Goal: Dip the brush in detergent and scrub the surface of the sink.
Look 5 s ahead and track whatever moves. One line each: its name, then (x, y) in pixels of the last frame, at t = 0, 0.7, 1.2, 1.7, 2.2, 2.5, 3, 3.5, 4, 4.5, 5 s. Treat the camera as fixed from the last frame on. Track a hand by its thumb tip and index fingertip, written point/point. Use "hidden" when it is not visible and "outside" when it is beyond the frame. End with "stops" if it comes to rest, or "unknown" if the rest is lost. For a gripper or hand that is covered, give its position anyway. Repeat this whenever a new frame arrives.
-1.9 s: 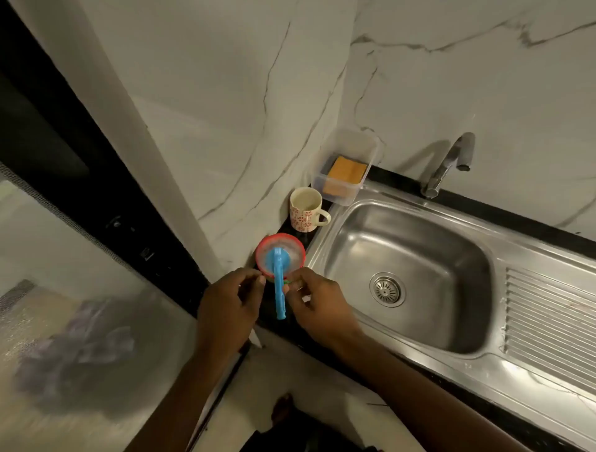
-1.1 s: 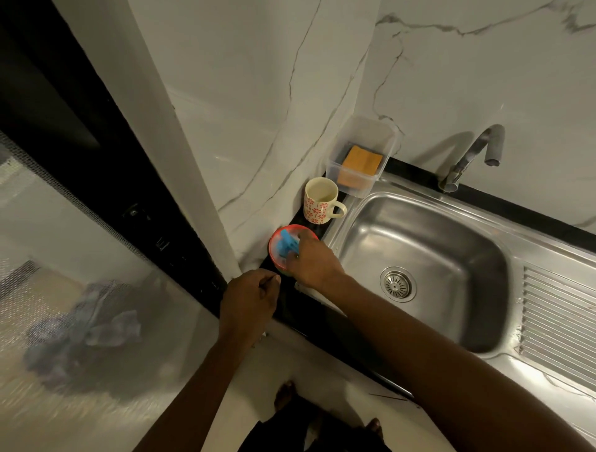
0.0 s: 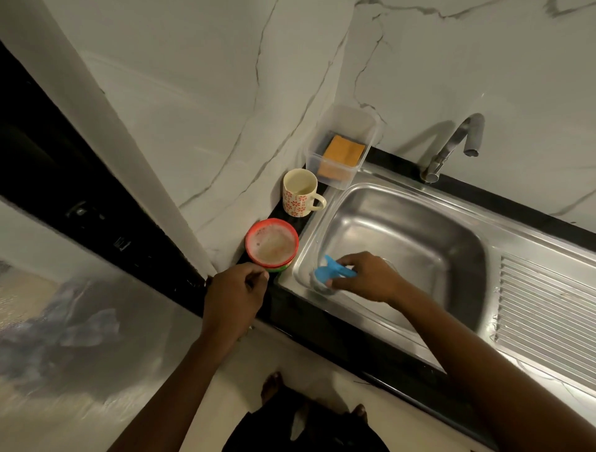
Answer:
blue dish brush: (329, 272) (321, 272) (323, 282) (339, 294) (336, 290) (432, 334) (414, 347) (400, 320) (424, 332) (480, 350) (486, 347)
left hand: (266, 273)/(267, 274) (283, 286)/(281, 285) (284, 281)/(284, 281) (294, 281)/(293, 280) (315, 285)/(314, 283) (323, 286)/(322, 289) (341, 291)/(342, 294) (361, 305)/(360, 308) (399, 317)/(397, 322) (428, 329)/(424, 334) (438, 337)/(435, 342)
right hand: (327, 279)/(334, 266) (320, 284)/(326, 270) (321, 292)/(326, 278) (340, 307)/(341, 289) (333, 304)/(335, 288) (433, 347)/(431, 333) (416, 361)/(413, 333) (396, 333)/(400, 320) (418, 344)/(424, 332) (474, 360)/(483, 341) (477, 356)/(487, 337)

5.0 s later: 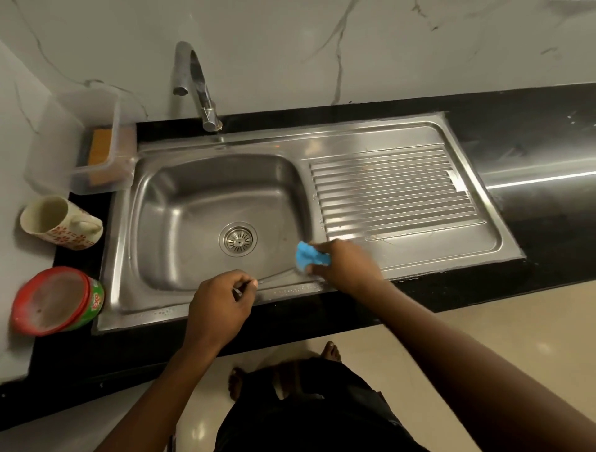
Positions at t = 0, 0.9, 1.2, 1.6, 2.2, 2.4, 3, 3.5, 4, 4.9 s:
blue dish brush: (307, 256) (402, 254) (339, 270) (459, 242) (430, 233) (363, 247) (399, 249) (443, 229) (483, 218) (498, 233)
left hand: (255, 280)/(256, 286) (290, 267)/(290, 272) (299, 260)/(299, 266) (314, 255)/(315, 260) (345, 249)/(344, 254) (343, 246)/(343, 250) (361, 245)/(360, 249) (377, 249)/(376, 253) (387, 247)/(388, 251) (394, 247)/(394, 252)
right hand: (305, 268)/(312, 245) (405, 264)/(411, 252) (342, 282)/(349, 262) (459, 252)/(469, 239) (427, 239)/(437, 226) (366, 255)/(370, 232) (400, 257)/(404, 240) (439, 238)/(446, 225) (478, 225)/(487, 213) (503, 240)/(508, 222)

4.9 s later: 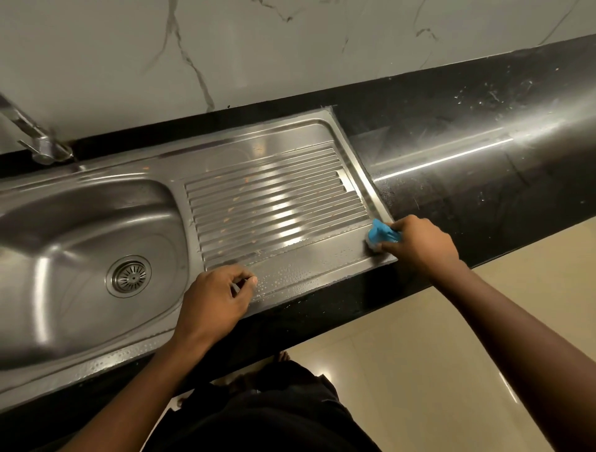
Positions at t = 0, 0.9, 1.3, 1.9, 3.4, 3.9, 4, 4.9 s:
blue dish brush: (380, 235) (389, 237) (369, 207) (336, 222) (243, 250) (183, 270) (187, 268) (201, 246)
left hand: (254, 277)/(257, 281) (251, 267)/(254, 271) (247, 276)/(249, 281) (234, 275)/(235, 280) (165, 305)/(168, 309) (152, 308)/(154, 312) (153, 305)/(154, 311) (165, 296)/(167, 303)
right hand: (383, 243)/(390, 220) (388, 249)/(399, 230) (368, 216)/(380, 198) (333, 230)/(343, 215) (236, 259)/(250, 239) (180, 281)/(192, 257) (182, 280)/(193, 254) (199, 258)/(209, 235)

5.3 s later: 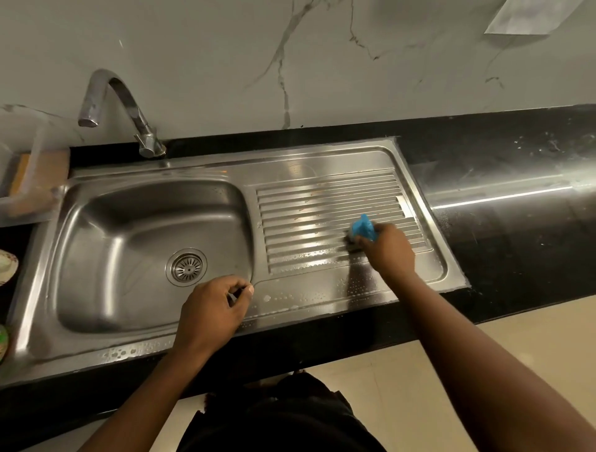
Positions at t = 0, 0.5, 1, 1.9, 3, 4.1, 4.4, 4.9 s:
blue dish brush: (362, 230) (358, 234) (368, 231) (347, 226) (427, 229) (236, 252) (107, 277) outside
left hand: (250, 287)/(251, 292) (269, 281)/(270, 284) (292, 272)/(291, 277) (301, 271)/(302, 276) (286, 278)/(287, 282) (177, 300)/(179, 303) (83, 340)/(86, 343) outside
right hand: (356, 236)/(366, 231) (355, 240)/(361, 232) (364, 237)/(371, 229) (344, 233)/(352, 223) (422, 234)/(435, 224) (234, 260)/(244, 267) (112, 270)/(115, 276) outside

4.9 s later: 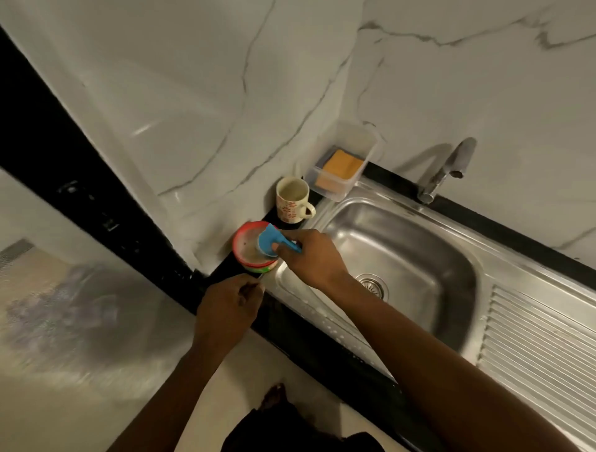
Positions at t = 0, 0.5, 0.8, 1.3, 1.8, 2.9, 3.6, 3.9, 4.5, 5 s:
blue dish brush: (271, 241) (255, 242) (255, 234) (348, 240) (545, 336) (555, 353) (543, 342) (591, 373) outside outside
left hand: (261, 287)/(261, 288) (241, 283)/(244, 284) (248, 279)/(251, 285) (312, 281)/(314, 286) (439, 320)/(435, 321) (495, 359)/(491, 363) (518, 369)/(512, 372) (527, 378)/(524, 383) (559, 392)/(557, 399) (559, 395)/(558, 401)
right hand: (277, 241)/(275, 231) (261, 243)/(264, 232) (260, 234)/(262, 222) (355, 239)/(353, 234) (556, 340)/(550, 337) (547, 358)/(553, 358) (542, 349)/(546, 343) (590, 379)/outside outside outside

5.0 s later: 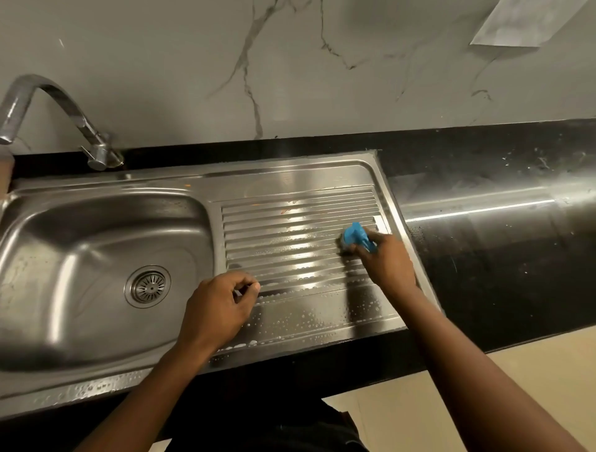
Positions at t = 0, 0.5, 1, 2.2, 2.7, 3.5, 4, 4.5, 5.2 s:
blue dish brush: (355, 237) (379, 211) (392, 232) (265, 221) (346, 209) (320, 213) (235, 212) (306, 203) (335, 193)
left hand: (257, 284)/(259, 290) (257, 285)/(259, 290) (261, 280)/(263, 285) (245, 282)/(247, 286) (225, 284)/(227, 289) (204, 281)/(206, 287) (198, 279)/(198, 287) (205, 282)/(206, 287) (221, 276)/(223, 280)
right hand: (354, 244)/(363, 232) (376, 215)/(388, 209) (392, 238)/(401, 227) (263, 228)/(271, 214) (343, 215)/(347, 216) (318, 219)/(328, 211) (237, 218)/(245, 200) (306, 210)/(310, 207) (334, 198)/(341, 195)

